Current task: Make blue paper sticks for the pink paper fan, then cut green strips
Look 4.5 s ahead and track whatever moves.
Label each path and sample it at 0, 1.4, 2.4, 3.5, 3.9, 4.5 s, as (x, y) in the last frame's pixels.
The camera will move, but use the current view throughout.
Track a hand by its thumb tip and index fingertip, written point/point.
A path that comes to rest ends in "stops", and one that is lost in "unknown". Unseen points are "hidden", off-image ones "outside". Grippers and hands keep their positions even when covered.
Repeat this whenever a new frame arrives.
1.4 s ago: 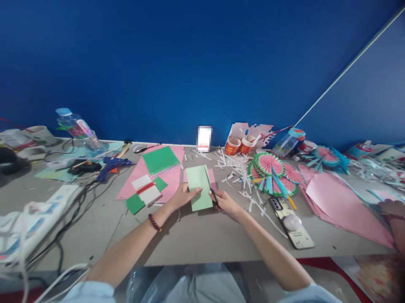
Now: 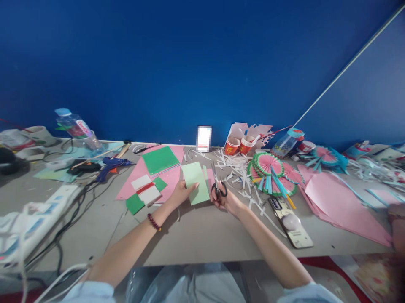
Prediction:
black-handled scissors: (217, 185) (218, 191) (224, 182) (229, 182) (225, 183) (223, 185)
light green paper sheet: (196, 183) (156, 153) stops
small bright green paper sheet: (136, 202) (136, 202) (132, 200) (205, 183) (201, 180) (199, 177)
left hand: (200, 184)/(197, 188) (193, 194)/(194, 194) (158, 190)/(164, 181) (203, 185)/(203, 180) (200, 181)/(198, 171) (196, 178)/(196, 177)
right hand: (220, 182)/(216, 198) (211, 188)/(215, 199) (220, 180)/(217, 194) (213, 187)/(216, 189) (210, 191)/(212, 192) (209, 191)/(213, 195)

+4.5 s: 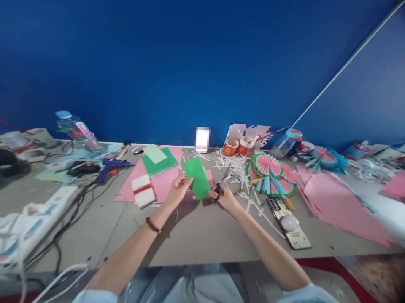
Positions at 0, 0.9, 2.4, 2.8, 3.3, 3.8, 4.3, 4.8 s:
black-handled scissors: (221, 186) (209, 196) stops
small bright green paper sheet: (197, 178) (186, 169) stops
left hand: (194, 179)/(194, 178) (184, 171)/(186, 171) stops
right hand: (208, 192)/(211, 196) (204, 205)/(213, 209) (204, 204)/(215, 207) (204, 204)/(214, 208) (204, 203)/(214, 208) stops

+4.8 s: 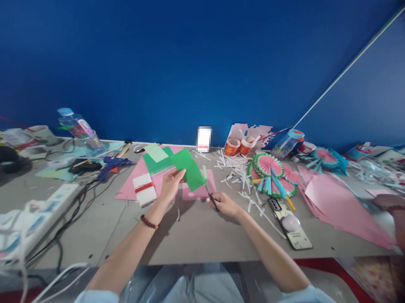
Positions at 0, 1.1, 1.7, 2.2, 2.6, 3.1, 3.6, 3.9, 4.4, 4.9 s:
left hand: (187, 171)/(187, 170) (187, 170)/(187, 170) (187, 171)/(187, 170) (188, 171)/(187, 173) (190, 172)/(190, 172) (192, 175)/(192, 175) stops

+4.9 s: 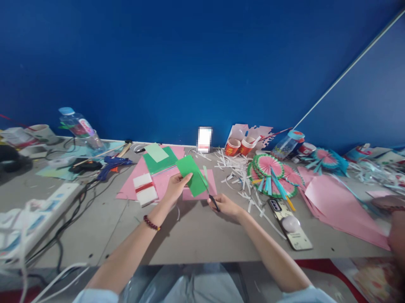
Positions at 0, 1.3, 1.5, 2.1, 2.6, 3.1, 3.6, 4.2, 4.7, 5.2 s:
small bright green paper sheet: (192, 176) (194, 178) (194, 178) (196, 180) (197, 180) (197, 180) (197, 182) stops
left hand: (193, 175)/(193, 176) (195, 177)/(196, 178) (196, 178)/(196, 179) (199, 180)/(197, 182) (199, 180)/(197, 183) (199, 180)/(197, 183) (199, 182)/(198, 185) (200, 182)/(199, 187) stops

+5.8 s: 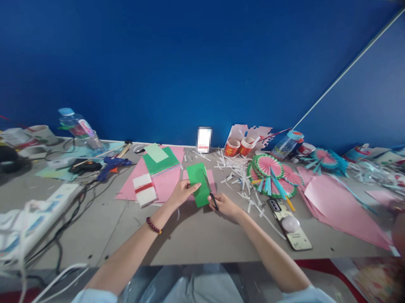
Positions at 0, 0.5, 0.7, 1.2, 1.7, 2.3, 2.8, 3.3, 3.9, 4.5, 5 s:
black-handled scissors: (211, 193) (211, 193) (211, 192) (211, 192) (211, 192) (211, 192) (212, 192) (212, 191) (219, 188) (218, 188) (211, 193)
small bright green paper sheet: (199, 184) (199, 185) (200, 186) (200, 187) (200, 188) (201, 188) (201, 188) (202, 188) (179, 171) (191, 176) (186, 168)
left hand: (201, 185)/(199, 189) (201, 186)/(201, 189) (201, 186)/(200, 189) (202, 186)/(200, 190) (204, 187)/(199, 192) (204, 188)/(198, 193) (204, 189)/(197, 194) (204, 189)/(197, 194) (183, 172)/(182, 173) (191, 177)/(188, 171) (187, 172)/(182, 167)
right hand: (207, 195)/(214, 209) (207, 195)/(214, 209) (207, 195)/(214, 208) (208, 195)/(214, 208) (208, 194)/(214, 208) (207, 194)/(214, 208) (208, 192)/(214, 208) (208, 192)/(214, 208) (216, 185)/(216, 203) (215, 187)/(214, 204) (208, 194)/(213, 207)

